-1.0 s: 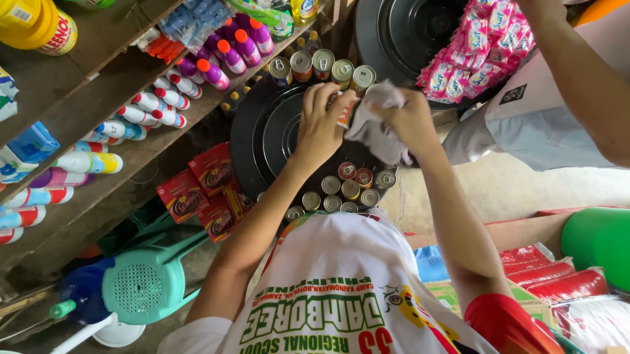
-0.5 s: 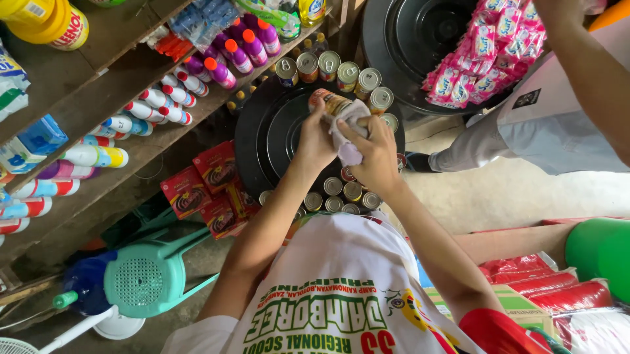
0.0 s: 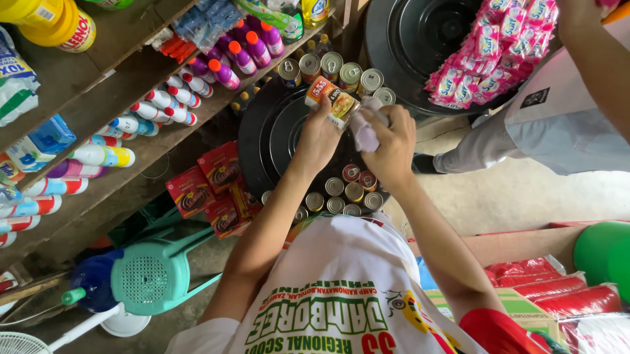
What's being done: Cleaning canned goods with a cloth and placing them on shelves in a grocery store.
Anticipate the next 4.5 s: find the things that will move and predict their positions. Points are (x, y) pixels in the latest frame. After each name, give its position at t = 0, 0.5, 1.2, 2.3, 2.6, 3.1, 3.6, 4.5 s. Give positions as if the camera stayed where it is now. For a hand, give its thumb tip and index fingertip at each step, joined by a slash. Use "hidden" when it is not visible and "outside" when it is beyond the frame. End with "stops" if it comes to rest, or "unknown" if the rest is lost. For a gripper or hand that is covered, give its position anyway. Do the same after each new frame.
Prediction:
orange-labeled 555 can: (332, 101) (351, 108) (365, 113) (343, 136) (346, 151) (356, 156) (351, 148) (273, 176)
pale lilac cloth: (365, 127) (373, 149) (384, 162) (381, 154) (371, 159) (377, 183) stops
left hand: (322, 98)/(341, 92) (337, 108)/(349, 93) (354, 112)/(361, 97) (321, 132)/(347, 127) (317, 136)/(352, 136) (326, 136)/(361, 142) (332, 136)/(334, 145) (236, 176)/(268, 172)
right hand: (361, 137)/(359, 115) (374, 145)/(377, 131) (385, 145)/(383, 141) (388, 148)/(386, 141) (363, 187)/(360, 158) (368, 140)/(353, 129) (366, 138)/(343, 119) (274, 182)/(255, 143)

